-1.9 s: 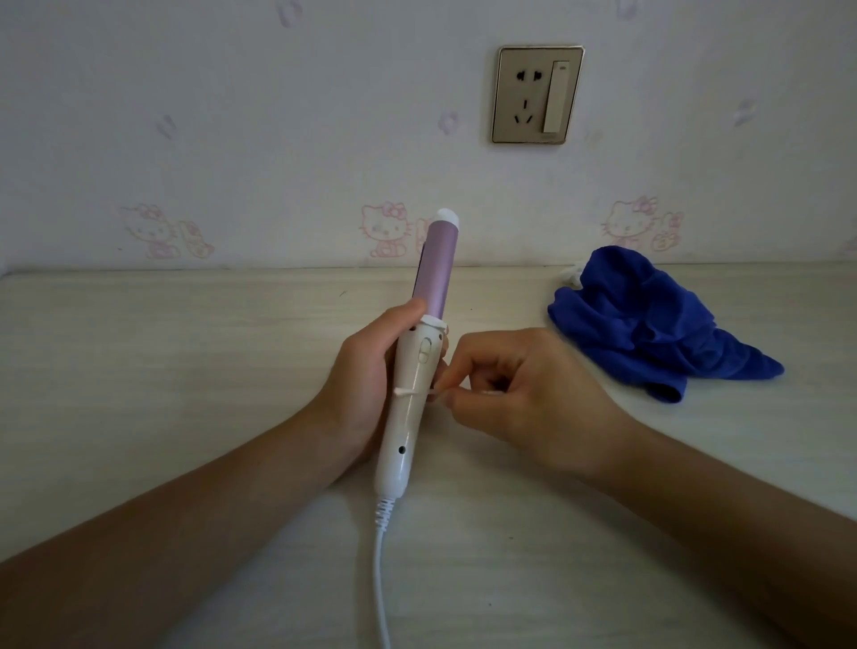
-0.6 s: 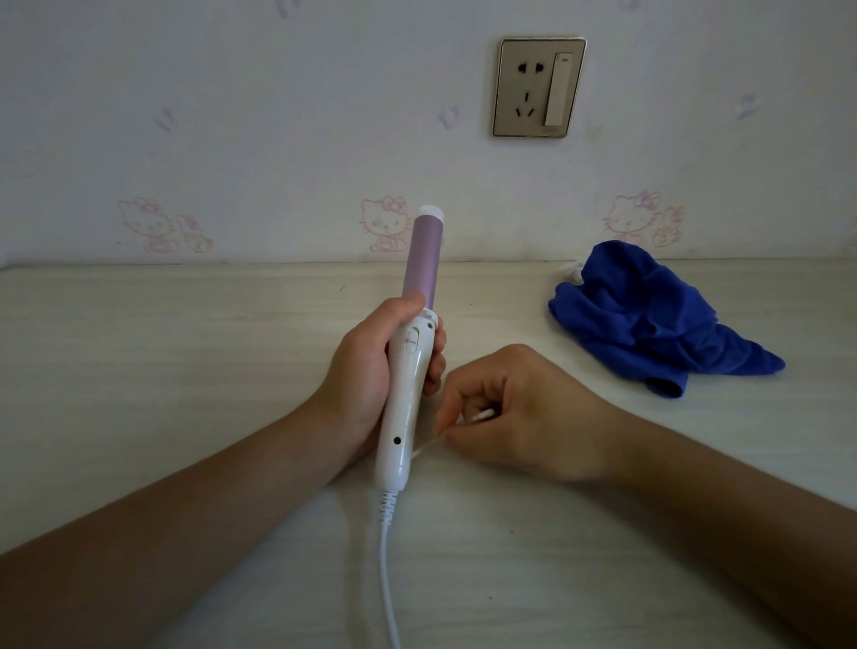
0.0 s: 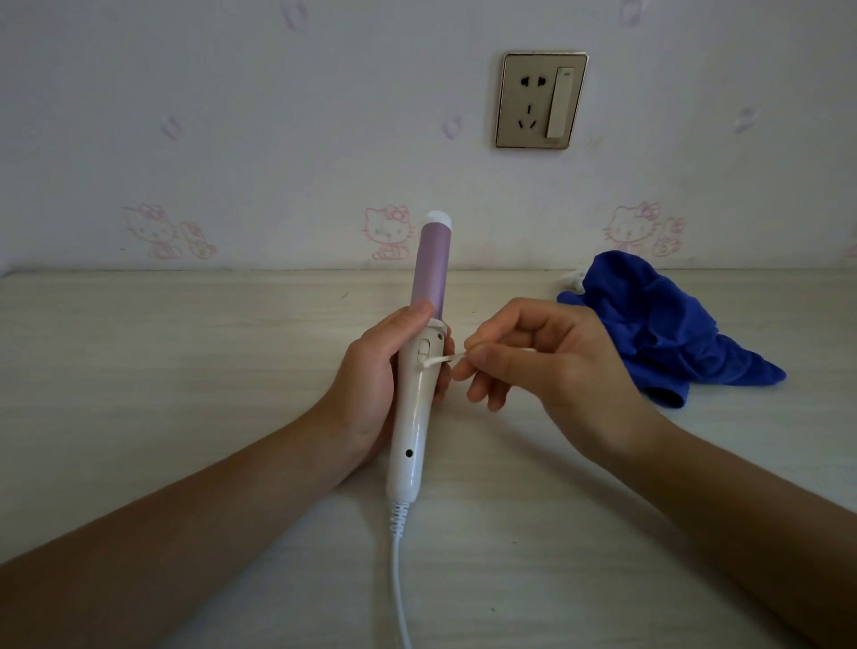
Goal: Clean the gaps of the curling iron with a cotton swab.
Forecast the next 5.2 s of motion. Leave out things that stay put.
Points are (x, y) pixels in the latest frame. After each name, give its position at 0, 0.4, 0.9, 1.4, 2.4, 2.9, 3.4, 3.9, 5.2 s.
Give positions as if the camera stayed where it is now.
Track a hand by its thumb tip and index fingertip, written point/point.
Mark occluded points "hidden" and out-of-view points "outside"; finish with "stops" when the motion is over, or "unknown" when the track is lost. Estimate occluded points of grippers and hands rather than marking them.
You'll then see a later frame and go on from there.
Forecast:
white cotton swab: (459, 356) (461, 334) (456, 343) (455, 362) (455, 363) (436, 414) (426, 460) (422, 460) (458, 353)
left hand: (432, 304)/(453, 342) (432, 303)/(456, 339) (429, 308)/(472, 340) (451, 308)/(475, 347) (438, 302)/(470, 333) (433, 304)/(469, 329) (431, 312)/(463, 334) (421, 315)/(454, 334) (419, 325)/(460, 335)
right hand: (475, 355)/(472, 357) (470, 342)/(472, 345) (462, 353)/(466, 364) (464, 360)/(468, 372) (464, 367)/(469, 376) (448, 415)/(458, 422) (443, 456)/(453, 461) (436, 456)/(446, 462) (464, 361)/(473, 373)

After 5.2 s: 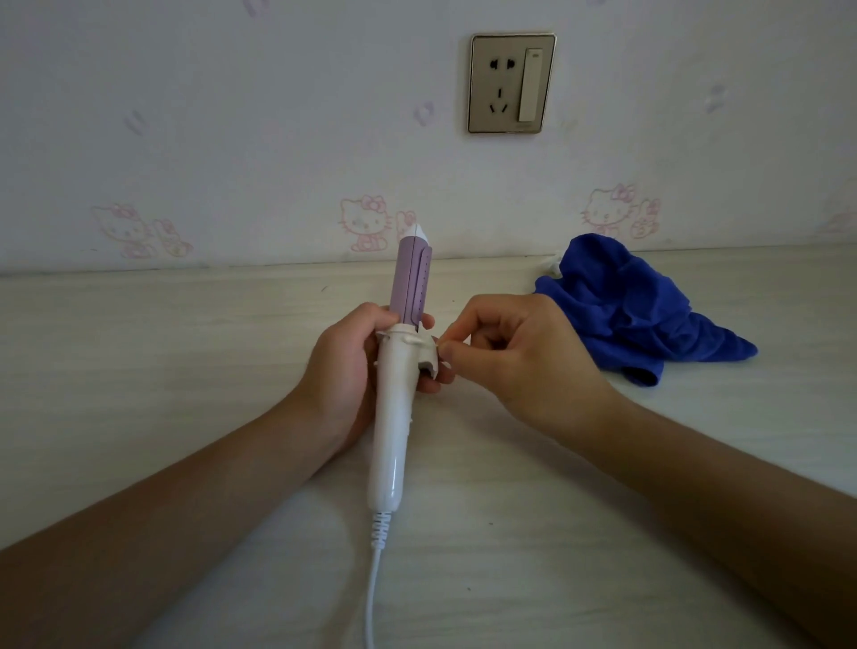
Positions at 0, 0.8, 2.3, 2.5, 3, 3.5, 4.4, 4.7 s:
white and purple curling iron: (398, 365) (395, 364) (399, 370) (397, 370) (389, 353) (390, 351) (408, 353) (409, 348)
white cotton swab: (435, 344) (423, 386) (442, 356) (438, 360) (426, 393) (413, 388) (442, 347) (439, 333)
left hand: (397, 317)/(438, 326) (415, 306)/(432, 323) (420, 312)/(441, 332) (418, 310)/(439, 331) (399, 287)/(431, 311) (388, 267)/(436, 291) (425, 310)/(449, 298) (414, 303)/(444, 297)
right hand: (442, 352)/(450, 363) (431, 382)/(437, 391) (451, 356)/(457, 365) (447, 359)/(456, 369) (439, 390)/(448, 398) (422, 381)/(428, 390) (452, 342)/(458, 353) (449, 332)/(452, 343)

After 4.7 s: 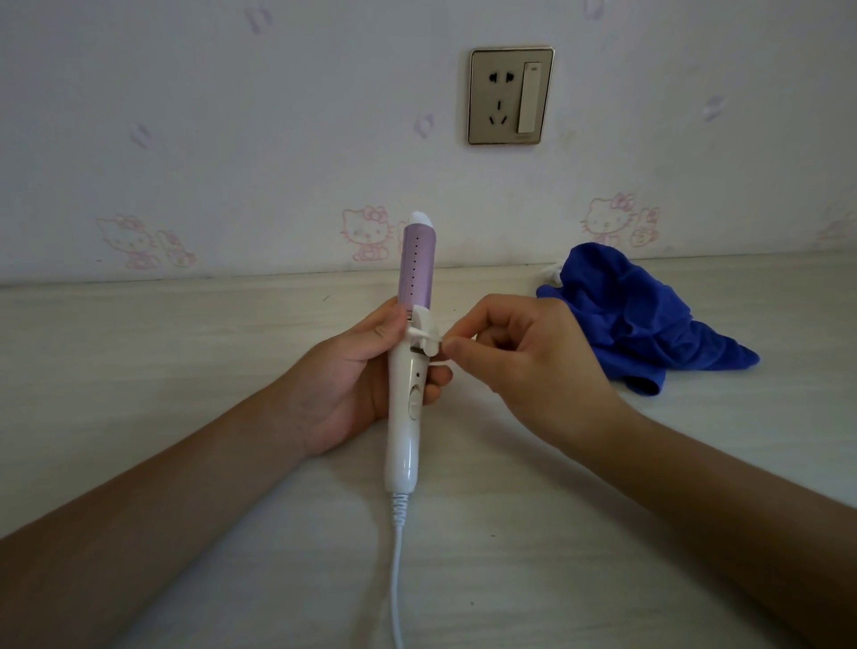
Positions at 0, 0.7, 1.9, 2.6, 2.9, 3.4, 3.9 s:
white and purple curling iron: (410, 355) (417, 362) (431, 374) (425, 373) (426, 370) (424, 375) (418, 370)
white cotton swab: (439, 340) (449, 330) (519, 272) (493, 296) (508, 282) (496, 296) (460, 332)
left hand: (415, 311)/(444, 304) (438, 347)/(456, 322) (464, 365)/(474, 355) (454, 355)/(464, 352) (454, 353)/(463, 349) (452, 360)/(461, 356) (427, 329)/(451, 356)
right hand: (449, 339)/(453, 350) (454, 329)/(458, 342) (526, 280)/(526, 289) (499, 301)/(500, 309) (515, 286)/(519, 295) (503, 301)/(503, 309) (468, 334)/(469, 342)

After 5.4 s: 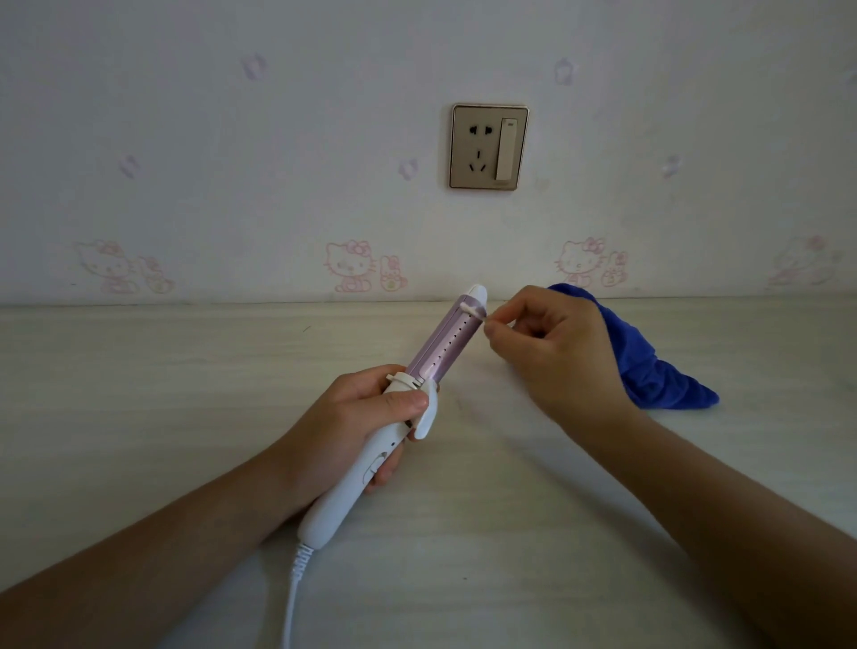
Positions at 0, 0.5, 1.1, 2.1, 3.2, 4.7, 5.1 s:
white and purple curling iron: (398, 412) (395, 419) (396, 417) (400, 427) (394, 417) (397, 425) (399, 432)
white cotton swab: (485, 320) (456, 350) (472, 334) (466, 343) (457, 348) (485, 316) (486, 318)
left hand: (423, 397)/(425, 406) (431, 411)/(427, 390) (414, 377)/(426, 386) (432, 414)/(436, 394) (401, 359)/(442, 388) (436, 404)/(424, 403) (439, 410)/(426, 408)
right hand: (495, 324)/(494, 333) (461, 355)/(463, 364) (480, 337)/(481, 346) (475, 348)/(475, 357) (467, 354)/(469, 364) (493, 321)/(494, 328) (497, 321)/(498, 330)

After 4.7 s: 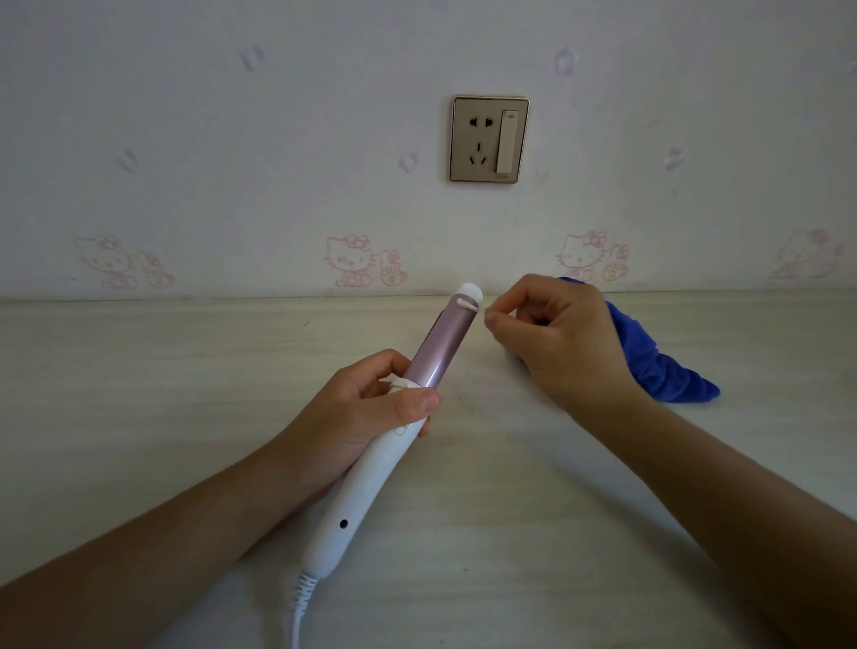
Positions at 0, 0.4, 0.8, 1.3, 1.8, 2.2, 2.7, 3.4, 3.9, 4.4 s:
white cotton swab: (483, 313) (485, 315) (437, 357) (444, 363) (483, 321) (486, 315) (453, 347) (457, 343) (462, 342) (452, 352)
left hand: (435, 401)/(423, 400) (438, 407)/(426, 405) (428, 399)/(434, 381) (430, 390)/(444, 386) (439, 421)/(454, 386) (441, 425)/(450, 368) (410, 397)/(438, 365) (419, 397)/(440, 358) (435, 416)/(441, 385) (436, 416)/(445, 377)
right hand: (492, 318)/(493, 325) (496, 318)/(497, 327) (449, 358)/(450, 367) (454, 368)/(458, 378) (493, 324)/(494, 334) (500, 318)/(501, 328) (464, 350)/(465, 358) (467, 346)/(469, 354) (471, 344)/(473, 355) (463, 354)/(468, 364)

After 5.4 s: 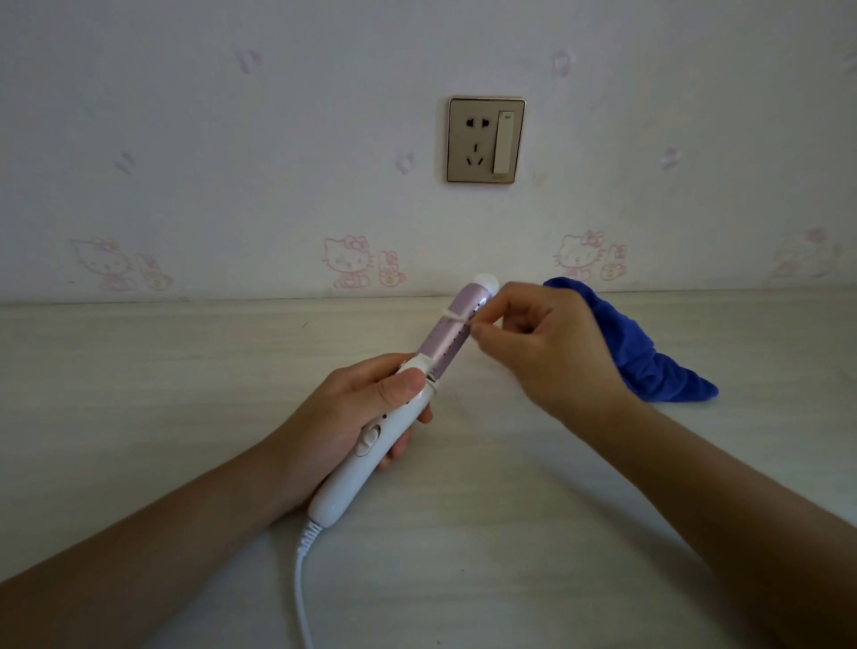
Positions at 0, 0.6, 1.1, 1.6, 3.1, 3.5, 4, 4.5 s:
white and purple curling iron: (406, 399) (403, 386) (402, 391) (408, 391) (408, 392) (401, 385) (414, 383) (410, 394)
white cotton swab: (469, 322) (473, 319) (458, 340) (469, 333) (467, 334) (436, 369) hidden hidden
left hand: (417, 373)/(439, 386) (407, 371)/(438, 369) (407, 371)/(440, 368) (415, 351)/(429, 399) (420, 375)/(425, 409) (401, 368)/(426, 403) (420, 370)/(427, 405) (418, 377)/(433, 408)
right hand: (479, 325)/(479, 335) (486, 323)/(484, 332) (469, 340)/(464, 348) (476, 331)/(476, 342) (473, 331)/(470, 341) (444, 366)/(441, 371) (458, 353)/(458, 362) (497, 307)/(493, 315)

